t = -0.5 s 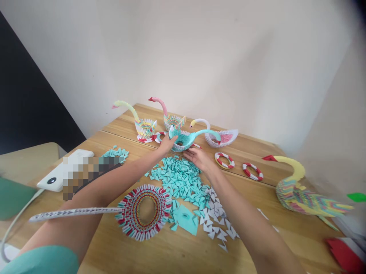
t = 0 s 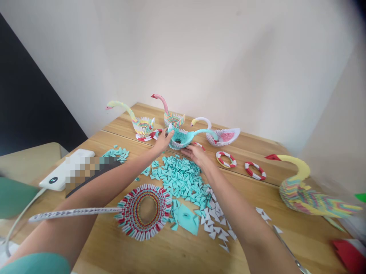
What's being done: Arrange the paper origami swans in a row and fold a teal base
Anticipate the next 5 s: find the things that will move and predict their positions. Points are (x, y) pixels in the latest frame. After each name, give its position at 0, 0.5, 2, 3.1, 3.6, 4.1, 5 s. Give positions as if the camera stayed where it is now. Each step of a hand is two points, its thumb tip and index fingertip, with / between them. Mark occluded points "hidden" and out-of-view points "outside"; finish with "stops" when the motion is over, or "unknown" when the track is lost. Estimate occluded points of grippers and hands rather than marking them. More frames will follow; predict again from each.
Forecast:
red, white and teal paper ring: (157, 135) (160, 133) (115, 130) (119, 133) stops
left hand: (172, 131)/(170, 129) (163, 138)/(168, 128) (121, 136)/(123, 133) (182, 143)/(180, 121) (175, 146)/(171, 125) (173, 147)/(171, 126) (173, 146)/(172, 131)
right hand: (183, 147)/(183, 143) (194, 156)/(193, 150) (204, 164)/(202, 159) (196, 145)/(197, 141) unknown

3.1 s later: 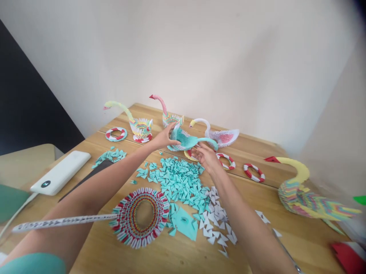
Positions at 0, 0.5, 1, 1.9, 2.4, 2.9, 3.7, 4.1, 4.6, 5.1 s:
teal origami swan: (184, 140) (179, 137) (177, 136) (175, 136) (174, 136) (176, 136) (178, 131) (183, 123) (179, 136) (178, 132)
left hand: (180, 145)/(178, 122) (173, 148)/(169, 126) (172, 148)/(170, 128) (171, 147)/(170, 132) (171, 147)/(168, 129) (170, 149)/(168, 126) (172, 142)/(169, 126) (165, 124)/(168, 123) (170, 135)/(182, 135) (171, 130)/(175, 123)

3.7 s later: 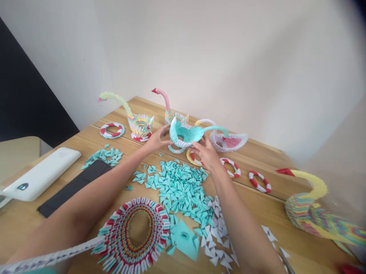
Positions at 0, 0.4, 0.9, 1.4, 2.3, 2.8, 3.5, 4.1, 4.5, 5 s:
teal origami swan: (185, 134) (193, 126) (189, 142) (187, 137) (181, 137) (180, 137) stops
left hand: (175, 144)/(172, 125) (169, 123)/(172, 122) (174, 136)/(186, 136) (175, 131)/(179, 122) (175, 140)/(176, 124) (174, 145)/(175, 128) (172, 132)/(174, 123) (173, 133)/(174, 124) (169, 135)/(170, 127) (159, 148)/(160, 143)
right hand: (192, 141)/(195, 130) (205, 132)/(205, 126) (194, 132)/(189, 122) (195, 157)/(207, 133) (187, 146)/(188, 128) (186, 149)/(186, 134) (185, 146)/(190, 129) stops

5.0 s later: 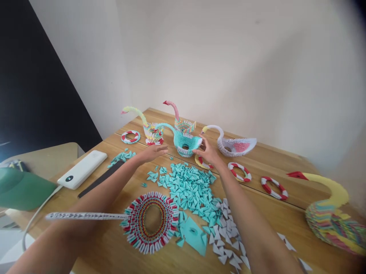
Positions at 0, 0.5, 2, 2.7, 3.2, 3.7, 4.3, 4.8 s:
white and pink origami swan: (236, 146) (236, 146) (236, 145) (222, 153) (220, 154) (219, 155) (222, 154) (224, 154)
left hand: (170, 151)/(170, 147) (175, 146)/(171, 139) unknown
right hand: (192, 150)/(198, 134) (226, 141)/(232, 130) (240, 144)/(240, 141) (226, 153)/(225, 149) (226, 156)/(224, 151) (225, 155)/(223, 154) (228, 155)/(227, 152) (230, 156)/(229, 153)

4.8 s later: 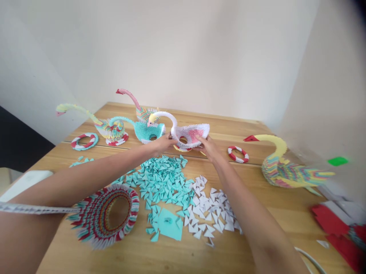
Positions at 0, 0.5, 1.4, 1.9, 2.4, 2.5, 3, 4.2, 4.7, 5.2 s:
right hand: (195, 136)/(195, 133) (194, 136)/(194, 133) (219, 161)/(220, 145) (172, 170)/(172, 150) (155, 144)/(164, 130) (153, 142)/(164, 129) (153, 137)/(168, 125) stops

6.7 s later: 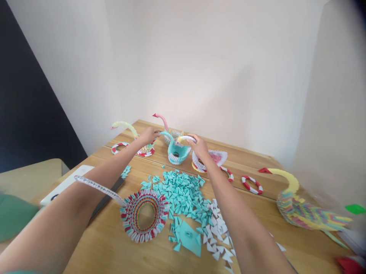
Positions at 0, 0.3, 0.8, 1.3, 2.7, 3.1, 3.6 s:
red, white and teal striped origami swan: (145, 215) (145, 215) (145, 215) (145, 215) (172, 203) (185, 196) (175, 196)
left hand: (160, 135)/(163, 134) (154, 127)/(156, 122) (103, 130)/(104, 122) (81, 222)/(83, 197) (167, 225)/(158, 181) (181, 209)/(176, 181) (169, 208)/(167, 183)
right hand: (187, 140)/(185, 136) (196, 141)/(199, 130) (239, 248)/(232, 230) outside/(232, 270) (185, 232)/(190, 180) (235, 192)/(237, 175) (222, 179)/(220, 176)

